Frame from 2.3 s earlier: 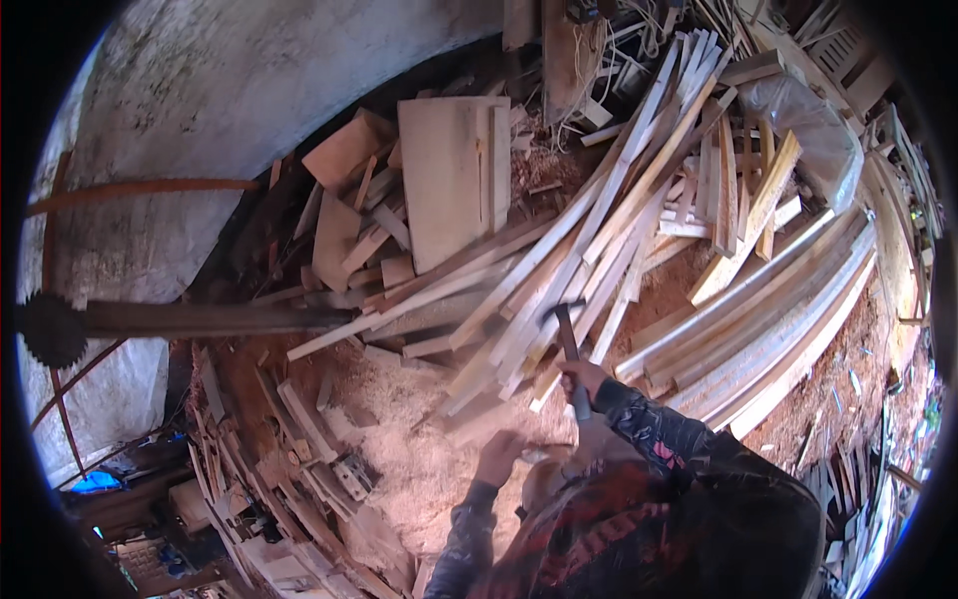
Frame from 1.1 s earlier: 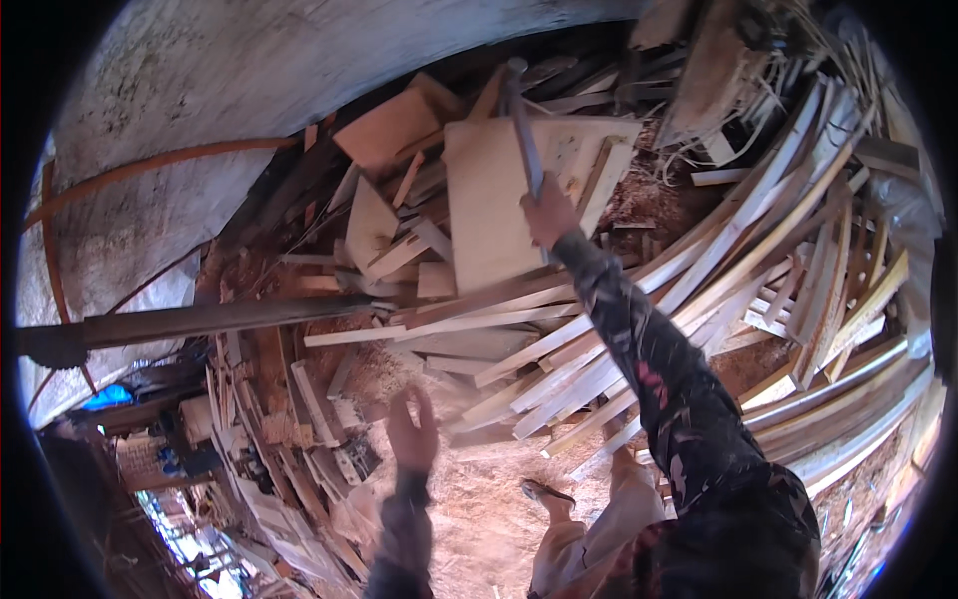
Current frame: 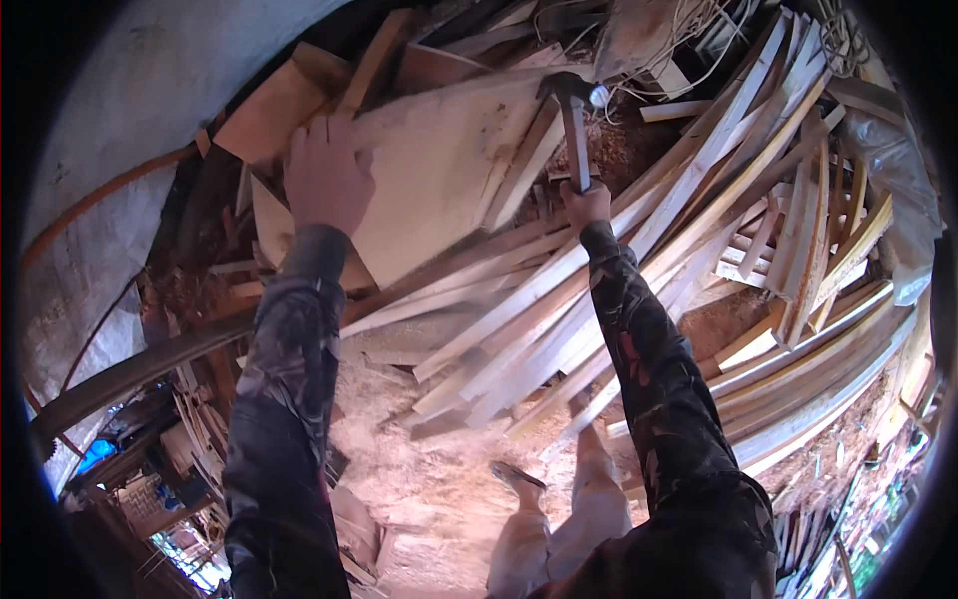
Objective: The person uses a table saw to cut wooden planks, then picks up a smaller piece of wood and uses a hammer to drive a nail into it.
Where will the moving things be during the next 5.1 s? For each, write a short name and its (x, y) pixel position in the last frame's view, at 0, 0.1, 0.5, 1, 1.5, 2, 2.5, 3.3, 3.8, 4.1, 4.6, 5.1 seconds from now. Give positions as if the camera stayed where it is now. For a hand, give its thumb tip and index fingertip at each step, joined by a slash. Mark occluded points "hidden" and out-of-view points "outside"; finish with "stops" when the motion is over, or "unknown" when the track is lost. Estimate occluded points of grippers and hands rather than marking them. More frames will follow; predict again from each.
claw hammer: (576, 142) (567, 154) (619, 190) (673, 194) (627, 208) (771, 400) (679, 518) (654, 531) (677, 499) (686, 484) (595, 505) (457, 556)
wide plywood board: (434, 177) (424, 185) (428, 206) (414, 209) (470, 185) (417, 172) stops
short wooden batten: (521, 174) (521, 174) (521, 174) (521, 174) (521, 174) (521, 174) (521, 174) (621, 222) (481, 477) outside outside outside
left hand: (369, 157)/(348, 130) (361, 165)/(340, 139) (337, 210)/(317, 189) (329, 229)/(305, 212) (415, 203)/(382, 190) (318, 149)/(293, 130) (519, 250)/(505, 233) (532, 255)/(532, 235) (459, 461)/(446, 442) (469, 575)/(452, 567) outside outside
right hand: (561, 186)/(570, 197) (566, 195)/(577, 201) (674, 251)/(677, 254) (588, 223)/(598, 236) (631, 259)/(642, 264) (747, 434)/(755, 445) (660, 541)/(665, 551) (636, 556)/(640, 565) (663, 514)/(670, 523) (675, 497)/(683, 502) (606, 513)/(615, 514) (465, 561)/(483, 560)

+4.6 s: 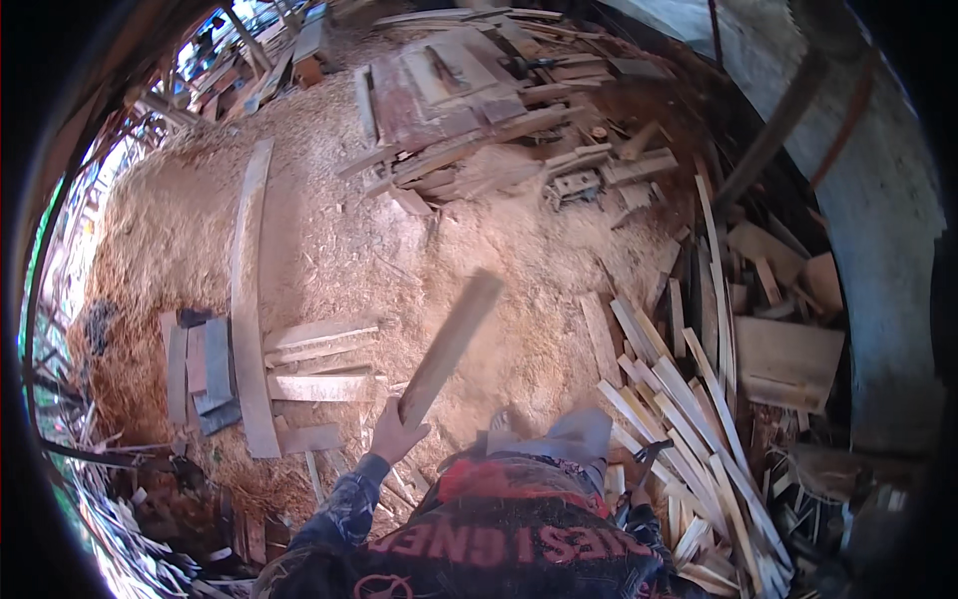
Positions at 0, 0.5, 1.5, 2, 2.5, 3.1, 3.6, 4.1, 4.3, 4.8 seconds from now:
claw hammer: (644, 473) (607, 353) (424, 122) (380, 109) (383, 99) (380, 124) (388, 137) (402, 122) (404, 124) (376, 119)
short wooden batten: (442, 359) (382, 346) (377, 172) (382, 177) (388, 177) (387, 172) (385, 172) (359, 163) (342, 161) (351, 175)
left hand: (431, 423)/(407, 403) (398, 363)/(382, 367) (374, 174)/(378, 189) (378, 174)/(377, 193) (384, 175)/(381, 193) (383, 171)/(381, 188) (383, 169)/(379, 186) (353, 158)/(355, 175) (336, 155)/(339, 174) (343, 168)/(345, 187)
right hand: (628, 483)/(626, 491) (607, 362)/(606, 380) (420, 133)/(427, 136) (377, 119)/(387, 118) (376, 110)/(382, 113) (386, 127)/(390, 125) (394, 140)/(402, 137) (405, 127)/(414, 124) (407, 129)/(418, 128) (380, 124)/(389, 123)

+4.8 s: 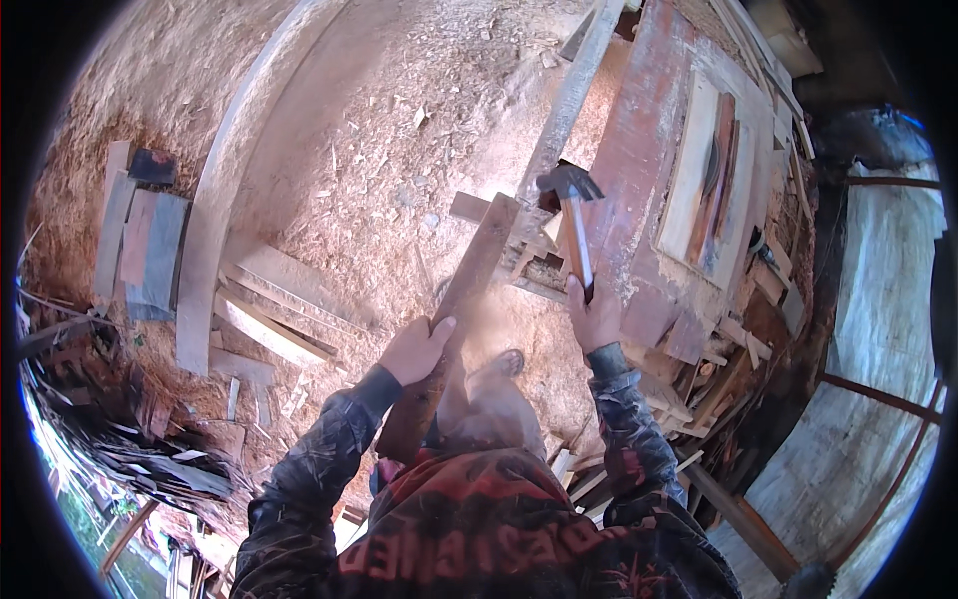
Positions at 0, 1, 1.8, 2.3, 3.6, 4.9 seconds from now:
claw hammer: (576, 240) (563, 243) (644, 264) (630, 327) (635, 184) (598, 228)
short wooden batten: (454, 317) (458, 309) (453, 238) (423, 181) (458, 262) (468, 256)
left hand: (450, 321)/(430, 337) (456, 313)/(435, 332) (442, 320)/(424, 302) (428, 175)/(412, 160) (437, 280)/(441, 270) (445, 275)/(447, 264)
right hand: (572, 282)/(585, 288) (553, 261)/(568, 258) (621, 293)/(615, 299) (619, 345)/(609, 354) (603, 227)/(602, 238) (595, 251)/(600, 255)

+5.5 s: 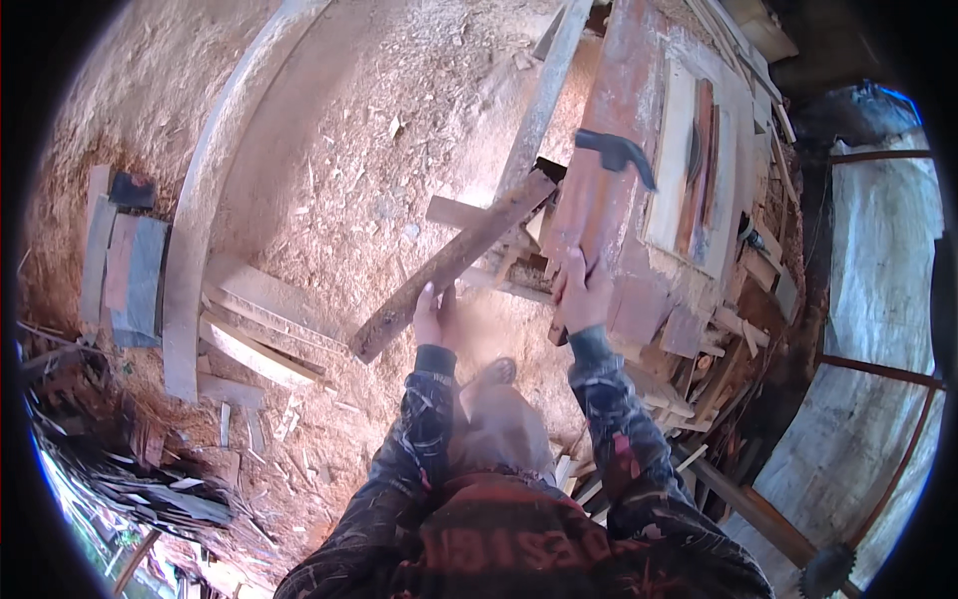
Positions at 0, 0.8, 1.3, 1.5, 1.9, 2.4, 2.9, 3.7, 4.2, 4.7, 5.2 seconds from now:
claw hammer: (593, 222) (553, 250) (551, 234) (578, 240) (615, 197) (644, 244) (625, 252) (508, 259) (578, 248) (539, 234) (541, 226)
short wooden batten: (454, 264) (469, 270) (476, 285) (482, 284) (475, 282) (475, 283) (478, 282) (490, 293) (485, 298) (448, 315) (446, 315)
left hand: (431, 283)/(438, 275) (480, 301)/(449, 270) (489, 304)/(461, 287) (490, 305)/(461, 289) (482, 308)/(454, 294) (483, 308)/(455, 293) (483, 308)/(456, 294) (502, 320)/(464, 291) (501, 324)/(464, 304) (460, 335)/(430, 307) (462, 330)/(433, 307)
right hand: (573, 260)/(573, 261) (549, 273)/(556, 283) (544, 256)/(541, 272) (552, 265)/(550, 282) (584, 251)/(591, 254) (589, 269)/(585, 270) (584, 284)/(598, 266) (542, 290)/(559, 285) (591, 291)/(607, 274) (560, 261)/(568, 241) (576, 255)/(580, 235)

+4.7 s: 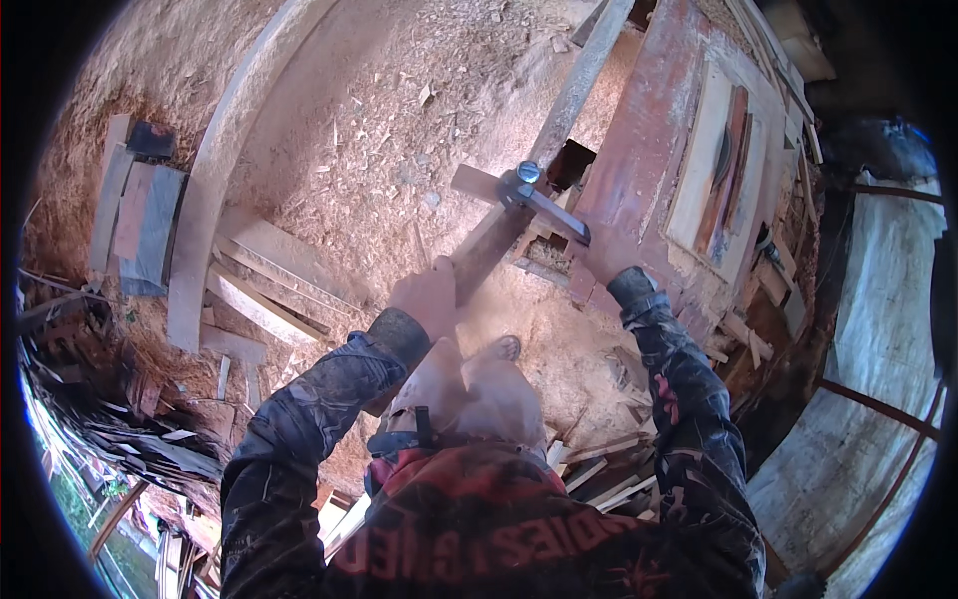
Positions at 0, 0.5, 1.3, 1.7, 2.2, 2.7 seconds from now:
claw hammer: (554, 213) (556, 205) (569, 201) (560, 209) (559, 237) (554, 240)
short wooden batten: (457, 285) (455, 285) (460, 276) (438, 266) (440, 260) (449, 277)
left hand: (467, 306)/(439, 276) (469, 301)/(442, 275) (464, 300)/(441, 268) (435, 297)/(418, 259) (420, 296)/(413, 257) (434, 316)/(414, 285)
right hand: (573, 242)/(582, 223) (590, 237)/(595, 218) (592, 233)/(600, 217) (598, 232)/(599, 217) (580, 251)/(582, 236) (579, 258)/(586, 250)

